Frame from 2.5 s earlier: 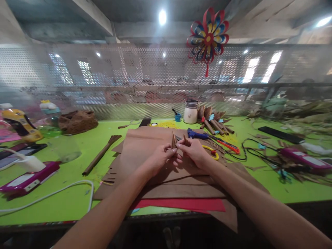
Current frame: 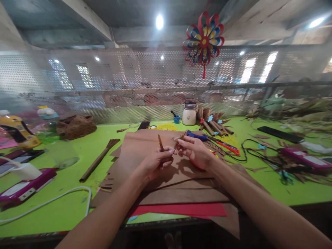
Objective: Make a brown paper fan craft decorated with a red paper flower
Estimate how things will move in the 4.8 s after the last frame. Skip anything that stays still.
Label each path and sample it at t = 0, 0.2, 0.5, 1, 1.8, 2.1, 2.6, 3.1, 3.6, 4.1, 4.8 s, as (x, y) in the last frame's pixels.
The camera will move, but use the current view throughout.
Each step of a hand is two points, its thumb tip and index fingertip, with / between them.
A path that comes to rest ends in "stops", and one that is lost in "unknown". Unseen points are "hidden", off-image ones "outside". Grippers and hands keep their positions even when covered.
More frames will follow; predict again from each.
right hand: (180, 143)/(176, 142) (182, 143)/(179, 141) (181, 142)/(180, 143) (180, 143)/(178, 142) (177, 146)/(176, 147) (178, 145)/(179, 150) (179, 144)/(176, 145) (179, 146)/(176, 146) (180, 142)/(179, 148) stops

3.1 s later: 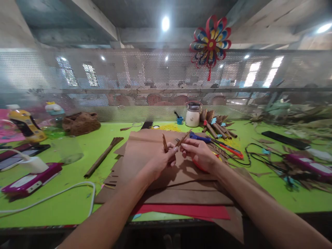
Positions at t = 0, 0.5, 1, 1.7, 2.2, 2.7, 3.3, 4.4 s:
left hand: (180, 148)/(176, 153) (182, 152)/(180, 155) (184, 151)/(181, 157) (182, 151)/(181, 157) (182, 151)/(180, 156) (181, 151)/(181, 157) (181, 151)/(178, 157) (175, 151)/(174, 155)

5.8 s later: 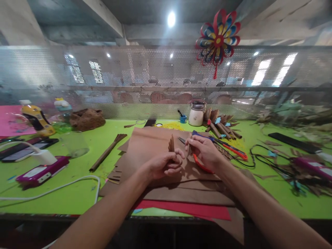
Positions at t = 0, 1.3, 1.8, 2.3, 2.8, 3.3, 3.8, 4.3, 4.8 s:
pleated brown paper piece: (173, 145) (179, 149) (181, 151) (189, 152) (187, 148) (182, 145) (182, 145) stops
left hand: (178, 163)/(184, 158) (183, 163)/(187, 164) (187, 162)/(186, 155) (187, 156)/(190, 160) (188, 160)/(186, 160) (185, 154)/(184, 155) (184, 154)/(183, 155) (184, 153)/(185, 157) (185, 152)/(189, 160)

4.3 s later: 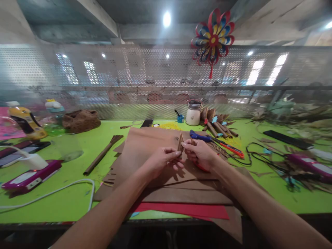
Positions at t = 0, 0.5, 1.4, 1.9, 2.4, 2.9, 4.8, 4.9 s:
pleated brown paper piece: (180, 145) (181, 147) (179, 146) (186, 149) (184, 147) (184, 147) (169, 140) (169, 140)
left hand: (182, 153)/(183, 157) (182, 152)/(187, 160) (184, 155)/(187, 156) (188, 160)/(190, 163) (185, 157)/(189, 161) (185, 157)/(188, 161) (172, 147)/(174, 153) (172, 147)/(174, 153)
right hand: (183, 145)/(186, 148) (183, 145)/(186, 149) (189, 135)/(181, 141) (187, 137)/(179, 140) (193, 132)/(186, 140) (188, 137)/(183, 144) (180, 116)/(181, 119) unknown

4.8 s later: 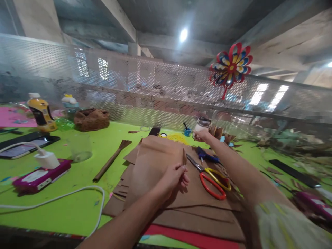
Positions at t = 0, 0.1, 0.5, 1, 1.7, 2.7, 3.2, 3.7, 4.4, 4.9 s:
pleated brown paper piece: (184, 158) (185, 159) (177, 152) (142, 145) (146, 145) (185, 154) (182, 155) (183, 157) stops
pleated brown paper piece: (133, 131) (133, 131) (133, 131) (131, 135) (150, 137) (193, 159) (195, 162) stops
left hand: (187, 167)/(188, 172) (188, 167)/(188, 172) (182, 159)/(185, 165) (145, 150)/(154, 156) (152, 152)/(157, 156) (190, 166)/(192, 167) (185, 166)/(189, 169) (187, 168)/(190, 171) (191, 173)/(194, 174) (190, 172)/(192, 175)

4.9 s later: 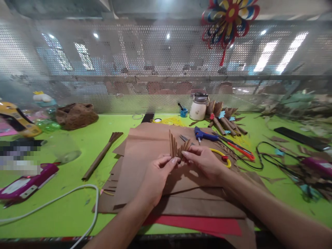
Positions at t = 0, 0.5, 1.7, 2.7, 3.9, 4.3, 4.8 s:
pleated brown paper piece: (173, 145) (172, 146) (173, 147) (173, 149) (174, 150) (170, 143) (170, 135)
pleated brown paper piece: (184, 149) (182, 150) (183, 151) (183, 152) (185, 153) (184, 158) (189, 153)
left hand: (178, 159)/(182, 161) (176, 159)/(179, 161) (179, 159)/(181, 161) (177, 160)/(180, 162) (179, 161)/(179, 162) (174, 153)/(176, 154) (175, 144)/(174, 146)
right hand: (184, 153)/(182, 158) (184, 153)/(182, 158) (185, 155)/(185, 159) (185, 157)/(185, 152) (199, 138)/(197, 138) (182, 159)/(180, 156) (187, 150)/(183, 151)

